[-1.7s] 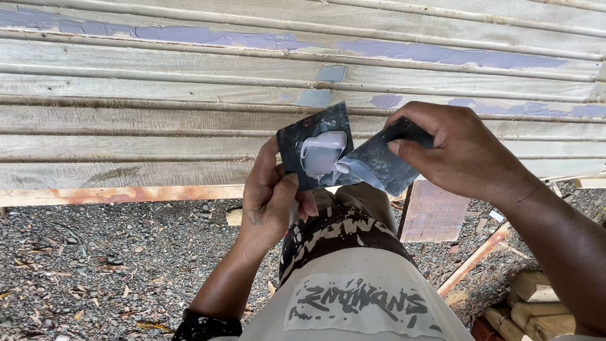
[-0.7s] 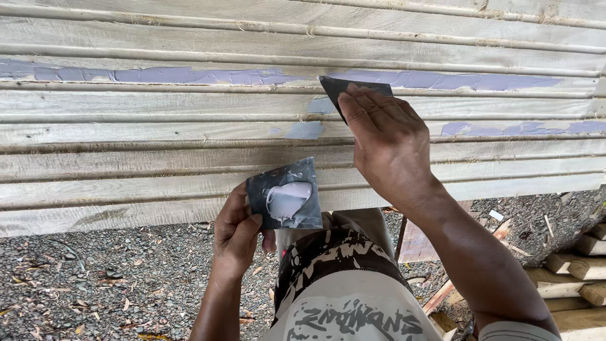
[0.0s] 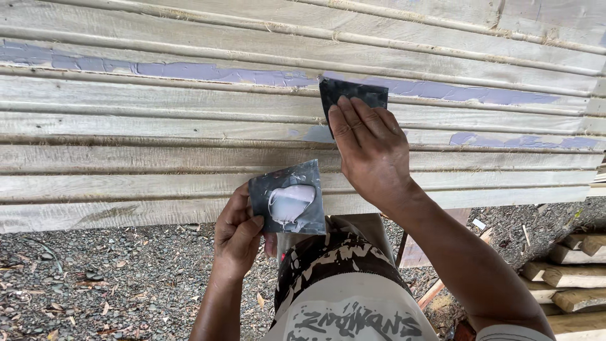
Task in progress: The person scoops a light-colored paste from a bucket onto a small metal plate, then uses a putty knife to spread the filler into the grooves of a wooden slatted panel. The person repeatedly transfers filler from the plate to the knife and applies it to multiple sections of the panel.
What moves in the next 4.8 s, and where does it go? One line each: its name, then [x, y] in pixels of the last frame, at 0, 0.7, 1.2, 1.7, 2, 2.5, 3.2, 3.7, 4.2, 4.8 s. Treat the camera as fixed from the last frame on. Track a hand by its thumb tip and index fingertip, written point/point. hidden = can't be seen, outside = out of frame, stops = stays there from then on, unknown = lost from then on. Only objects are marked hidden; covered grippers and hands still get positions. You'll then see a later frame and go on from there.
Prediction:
square metal plate with filler: [288, 198] [291, 188] [449, 201] [594, 268] outside outside outside outside outside [604, 196]
dark flat putty knife blade: [353, 99] [401, 143] [587, 219] outside outside outside outside outside outside outside
left hand: [259, 221]/[266, 181] [264, 214]/[268, 175] [429, 222]/[435, 190] [570, 288]/[585, 264] outside outside outside outside outside [586, 212]/[597, 188]
right hand: [347, 121]/[338, 107] [420, 163]/[415, 145] [600, 240]/outside outside outside outside outside outside outside outside

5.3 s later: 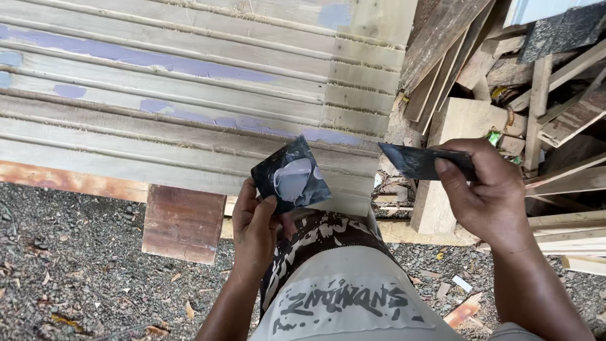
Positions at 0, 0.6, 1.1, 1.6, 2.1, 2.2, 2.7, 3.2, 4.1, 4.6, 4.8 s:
square metal plate with filler: [291, 176] [298, 162] [278, 148] [277, 144] [279, 147] [273, 149] [231, 173] [224, 169] stops
dark flat putty knife blade: [426, 162] [370, 158] [325, 178] [323, 171] [305, 182] [316, 177] [332, 94] [333, 94] [335, 81] [350, 92] [359, 101]
left hand: [273, 198]/[276, 178] [274, 183]/[281, 156] [254, 168]/[263, 138] [257, 164]/[267, 134] [251, 165]/[266, 137] [244, 168]/[258, 139] [203, 187]/[216, 168] [197, 185]/[209, 167] [196, 182]/[208, 164] stops
right hand: [439, 161]/[442, 150] [374, 168]/[365, 155] [340, 180]/[334, 166] [332, 171]/[328, 160] [323, 182]/[317, 170] [332, 172]/[326, 163] [356, 106]/[342, 95] [334, 119]/[321, 105] [353, 81]/[342, 74] [373, 104]/[356, 99] [364, 116]/[349, 109]

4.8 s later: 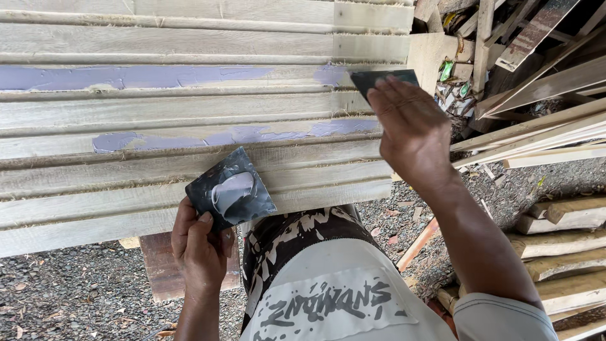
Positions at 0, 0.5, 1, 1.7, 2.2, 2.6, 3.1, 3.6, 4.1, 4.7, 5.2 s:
square metal plate with filler: [230, 190] [229, 190] [227, 190] [223, 186] [231, 187] [286, 163] [311, 157] [289, 153] [277, 166] [271, 165] [268, 167]
dark flat putty knife blade: [383, 83] [377, 84] [387, 63] [374, 54] [400, 74] [359, 164] [364, 155] outside outside outside outside
left hand: [206, 217]/[212, 194] [205, 218]/[210, 195] [206, 218]/[209, 199] [202, 217]/[206, 194] [210, 216]/[212, 190] [265, 196]/[265, 165] [289, 186]/[293, 153] [269, 183]/[271, 152] [259, 197]/[258, 170] [251, 196]/[249, 167] [249, 197]/[248, 174]
right hand: [390, 100]/[372, 95] [379, 109]/[360, 102] [410, 84]/[392, 71] [369, 80]/[354, 68] [423, 101]/[410, 90] [392, 169]/[381, 162] [392, 176]/[369, 172] outside outside outside outside

